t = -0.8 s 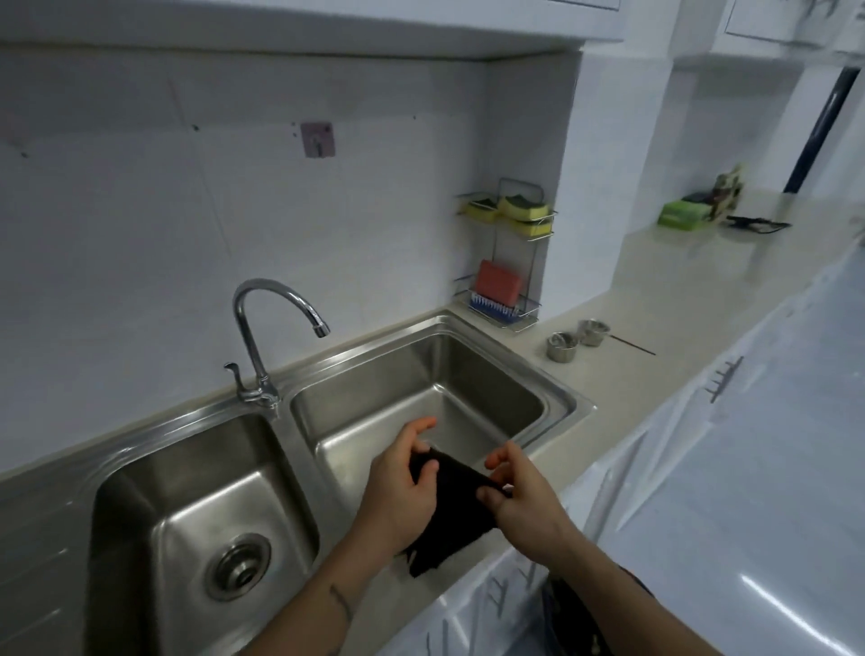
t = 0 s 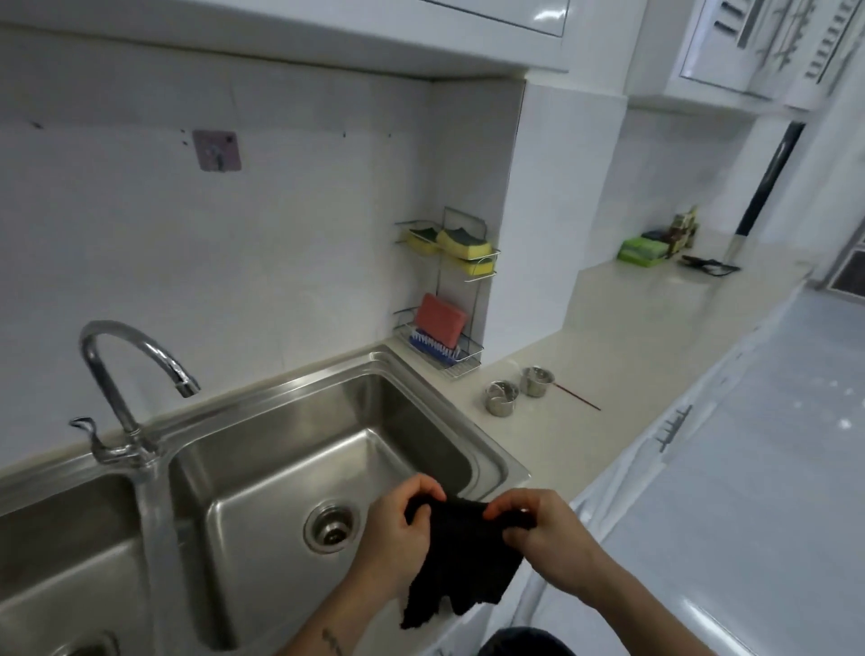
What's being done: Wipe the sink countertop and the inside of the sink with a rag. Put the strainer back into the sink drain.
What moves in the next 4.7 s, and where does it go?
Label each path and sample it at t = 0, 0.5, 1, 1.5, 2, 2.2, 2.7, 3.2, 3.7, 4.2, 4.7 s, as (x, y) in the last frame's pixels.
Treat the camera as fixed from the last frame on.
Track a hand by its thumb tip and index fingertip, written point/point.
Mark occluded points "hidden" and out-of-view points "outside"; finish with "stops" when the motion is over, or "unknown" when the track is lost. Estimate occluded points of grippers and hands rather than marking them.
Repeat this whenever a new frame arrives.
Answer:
black rag: (462, 557) (580, 474) (552, 463) (555, 469) (558, 452) stops
metal sink strainer basket: (501, 398) (501, 398) (501, 398) (501, 398) (501, 392) (498, 399) (436, 400) (340, 474) (332, 520) stops
left hand: (421, 512)/(444, 501) (542, 445)/(567, 434) (547, 449)/(532, 421) (548, 445)/(548, 433) (503, 392)/(493, 369) (501, 406)/(485, 377) (437, 407)/(432, 374) (336, 474)/(319, 459) (325, 520)/(320, 500) (327, 499)/(323, 479) (453, 389)/(459, 373)
right hand: (515, 535)/(483, 524) (630, 451)/(590, 429) (594, 434)/(571, 416) (568, 445)/(550, 432) (515, 388)/(509, 387) (515, 396)/(507, 391) (444, 398)/(442, 387) (353, 466)/(350, 465) (347, 506)/(340, 490) (372, 475)/(359, 458) (510, 367)/(496, 357)

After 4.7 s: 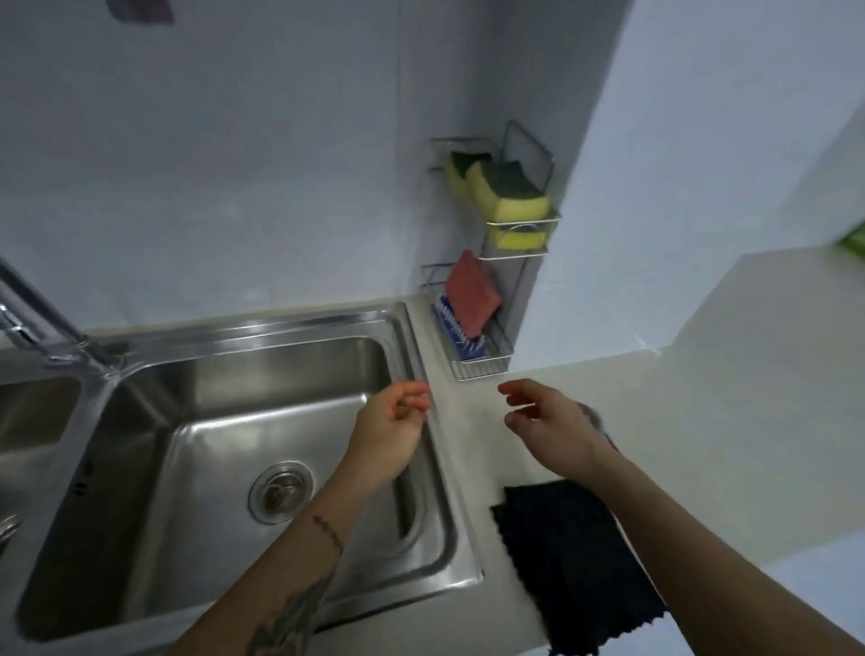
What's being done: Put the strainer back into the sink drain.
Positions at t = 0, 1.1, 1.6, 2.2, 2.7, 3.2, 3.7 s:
metal sink strainer basket: (591, 417) (539, 440) (283, 528) outside outside outside (25, 539)
left hand: (412, 417)/(429, 395) (550, 465)/(532, 409) (247, 602)/(241, 512) outside outside outside outside
right hand: (510, 413)/(499, 388) (587, 462)/(566, 424) (298, 593)/(278, 542) outside outside outside outside/(36, 503)

